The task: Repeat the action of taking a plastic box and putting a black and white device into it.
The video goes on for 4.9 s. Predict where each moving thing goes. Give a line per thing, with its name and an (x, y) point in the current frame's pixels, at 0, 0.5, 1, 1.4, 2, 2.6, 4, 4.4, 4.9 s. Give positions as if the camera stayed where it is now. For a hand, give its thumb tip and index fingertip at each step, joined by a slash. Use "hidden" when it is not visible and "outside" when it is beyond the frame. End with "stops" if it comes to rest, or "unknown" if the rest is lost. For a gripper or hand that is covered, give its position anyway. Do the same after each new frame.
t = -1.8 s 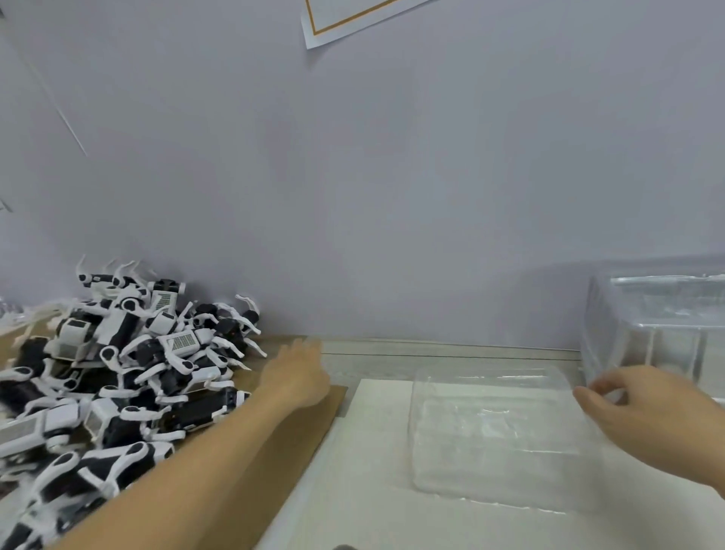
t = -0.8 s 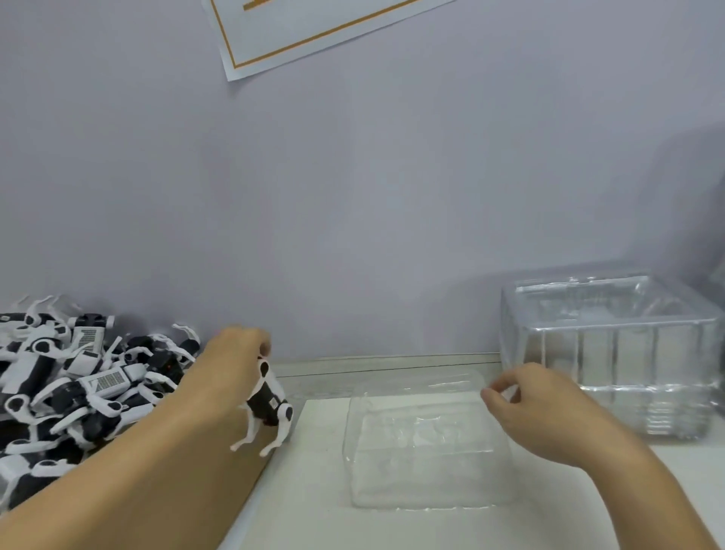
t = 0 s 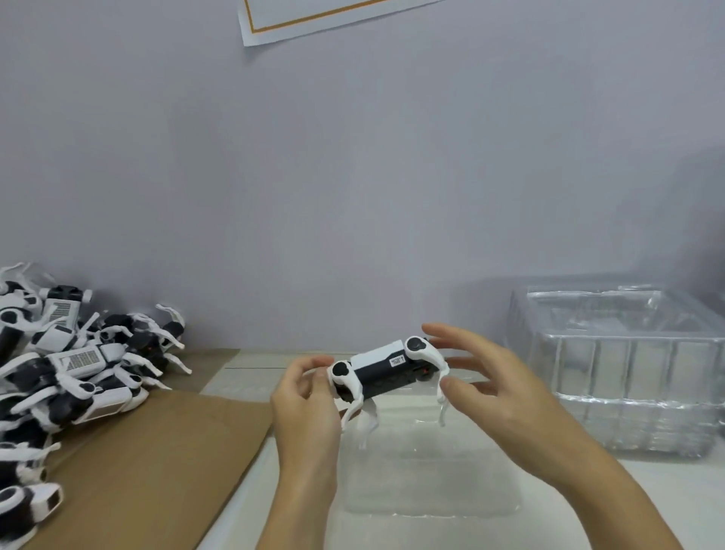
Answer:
clear plastic tray: (431, 459) (431, 459) (451, 481) (453, 490) (449, 489) (449, 484) (445, 485) (457, 484) (457, 484)
black and white robot dog: (385, 370) (418, 371) (431, 359) (429, 421) (424, 424) (426, 426) (427, 438) (438, 434) (445, 434)
left hand: (320, 380)/(339, 364) (337, 359)/(345, 346) (381, 405)/(388, 380) (386, 412)/(394, 391) (393, 394)/(396, 389) (396, 392)/(392, 384) (395, 409)/(388, 383) (430, 428)/(440, 402) (431, 425)/(434, 395)
right hand: (435, 377)/(422, 325) (446, 374)/(434, 346) (459, 355)/(450, 344) (447, 416)/(439, 404) (431, 425)/(423, 401) (438, 421)/(435, 424) (436, 425)/(427, 401) (436, 429)/(429, 423) (474, 402)/(480, 409)

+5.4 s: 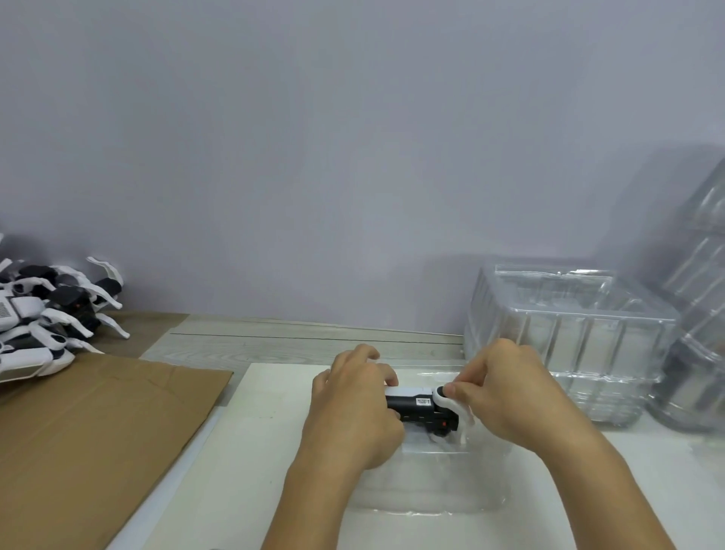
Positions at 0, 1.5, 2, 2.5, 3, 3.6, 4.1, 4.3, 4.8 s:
clear plastic tray: (426, 448) (421, 444) (421, 442) (412, 446) (415, 441) (392, 421) (381, 403) (381, 406) (383, 437)
black and white robot dog: (412, 408) (413, 409) (411, 409) (399, 409) (391, 403) (393, 393) (376, 377) (379, 379) (375, 409)
left hand: (390, 400)/(401, 370) (385, 434)/(368, 388) (376, 365)/(372, 370) (372, 362)/(355, 345) (353, 368)/(359, 351) (336, 369)/(345, 331) (322, 353)/(330, 310) (328, 356)/(335, 318) (349, 363)/(353, 336)
right hand: (440, 384)/(449, 398) (454, 433)/(481, 400) (428, 383)/(434, 370) (373, 383)/(370, 369) (361, 393)/(352, 381) (428, 345)/(437, 306) (410, 355)/(416, 334) (407, 352)/(423, 335) (430, 364)/(427, 346)

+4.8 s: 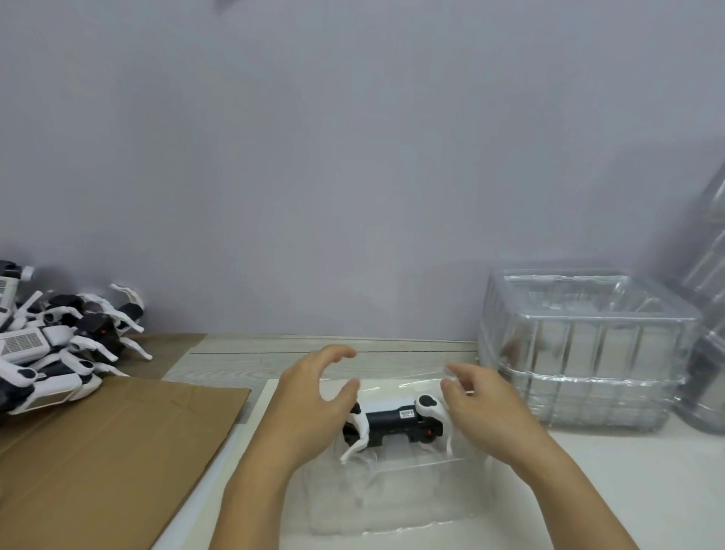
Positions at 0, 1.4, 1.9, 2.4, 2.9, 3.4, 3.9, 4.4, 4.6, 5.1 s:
clear plastic tray: (399, 451) (403, 349) (377, 343) (346, 337) (368, 329) (381, 336) (408, 313) (429, 442) (474, 460) (468, 478)
black and white robot dog: (391, 422) (373, 344) (371, 333) (369, 321) (376, 329) (381, 335) (382, 317) (405, 425) (452, 443) (474, 453)
left hand: (362, 377)/(364, 350) (410, 374)/(385, 320) unknown
right hand: (443, 374)/(440, 356) (498, 316)/(480, 288) (419, 335)/(418, 288) (391, 386)/(409, 275) (395, 380)/(394, 367) (416, 382)/(405, 340) (447, 306)/(438, 265) (497, 278)/(496, 238) (473, 289)/(471, 252) (440, 336)/(426, 318)

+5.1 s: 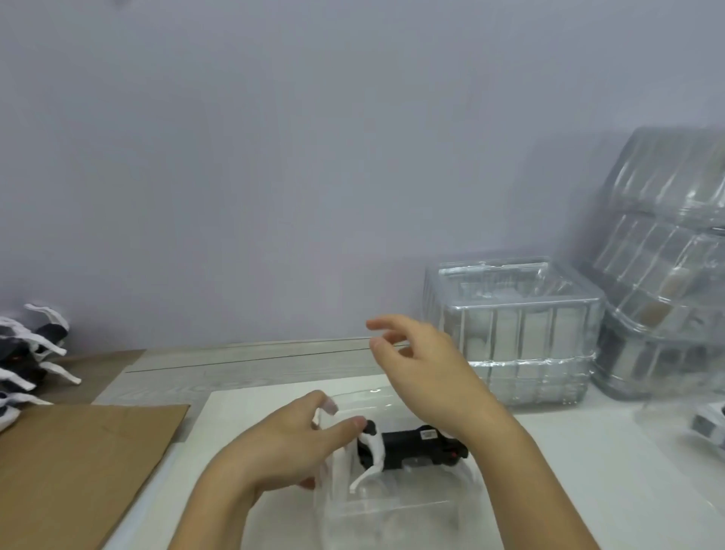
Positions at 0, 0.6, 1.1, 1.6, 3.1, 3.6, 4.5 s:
clear plastic tray: (402, 471) (475, 488) (610, 469) (684, 458) stops
black and white robot dog: (410, 445) (453, 440) (574, 431) (628, 430) stops
stack of clear plastic trays: (515, 312) (515, 312) (515, 312) (515, 312) (484, 293) (459, 247) (453, 273)
left hand: (364, 408)/(341, 410) (412, 424)/(383, 417) (453, 454)/(486, 453) (494, 459)/(484, 464) (466, 278)/(457, 279) (433, 228)/(430, 231) (436, 247)/(434, 244)
right hand: (371, 334)/(359, 316) (370, 346)/(355, 338) (378, 329)/(358, 320) (404, 314)/(385, 306) (532, 342)/(511, 351) (480, 272)/(466, 278) (464, 304)/(456, 306)

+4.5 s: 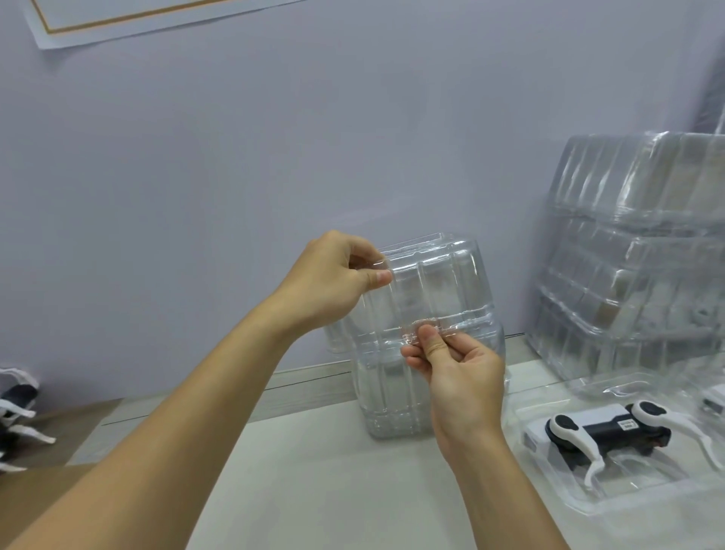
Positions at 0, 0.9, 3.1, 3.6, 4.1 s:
stack of clear plastic trays: (413, 293) (427, 309) (426, 325) stops
clear plastic tray: (391, 284) (235, 363) hidden hidden (278, 485)
left hand: (387, 273)/(387, 270) (203, 387)/(208, 376) unknown
right hand: (422, 326)/(413, 329) (453, 341)/(448, 374) unknown

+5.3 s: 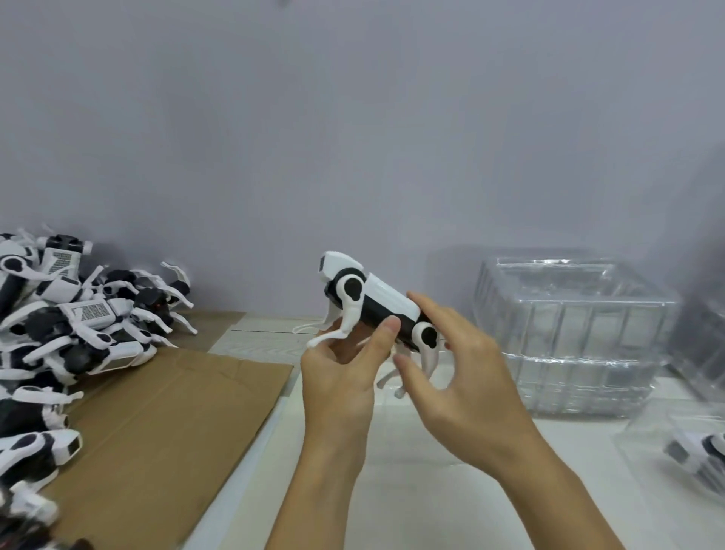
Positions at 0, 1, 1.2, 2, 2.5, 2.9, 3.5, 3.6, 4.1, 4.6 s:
clear plastic tray: (419, 425) (402, 418) (400, 420) (405, 438) (401, 437) (403, 437) (403, 438) (404, 439) (406, 433) (407, 434)
black and white robot dog: (377, 304) (388, 345) (379, 346) (389, 380) (395, 383) (398, 382) (401, 381) (402, 382) (401, 379) (401, 385)
left hand: (400, 323)/(392, 312) (341, 377)/(341, 326) (343, 377)/(338, 324) (350, 387)/(354, 350) (356, 362)/(367, 361) (358, 356)/(370, 358) (361, 356)/(374, 356) (358, 355)/(373, 354) (356, 356)/(374, 356) (361, 363)/(364, 354)
right hand: (394, 348)/(399, 294) (408, 346)/(397, 343) (395, 348)/(376, 337) (395, 386)/(377, 358) (395, 388)/(377, 355) (400, 387)/(379, 355) (407, 386)/(388, 368) stops

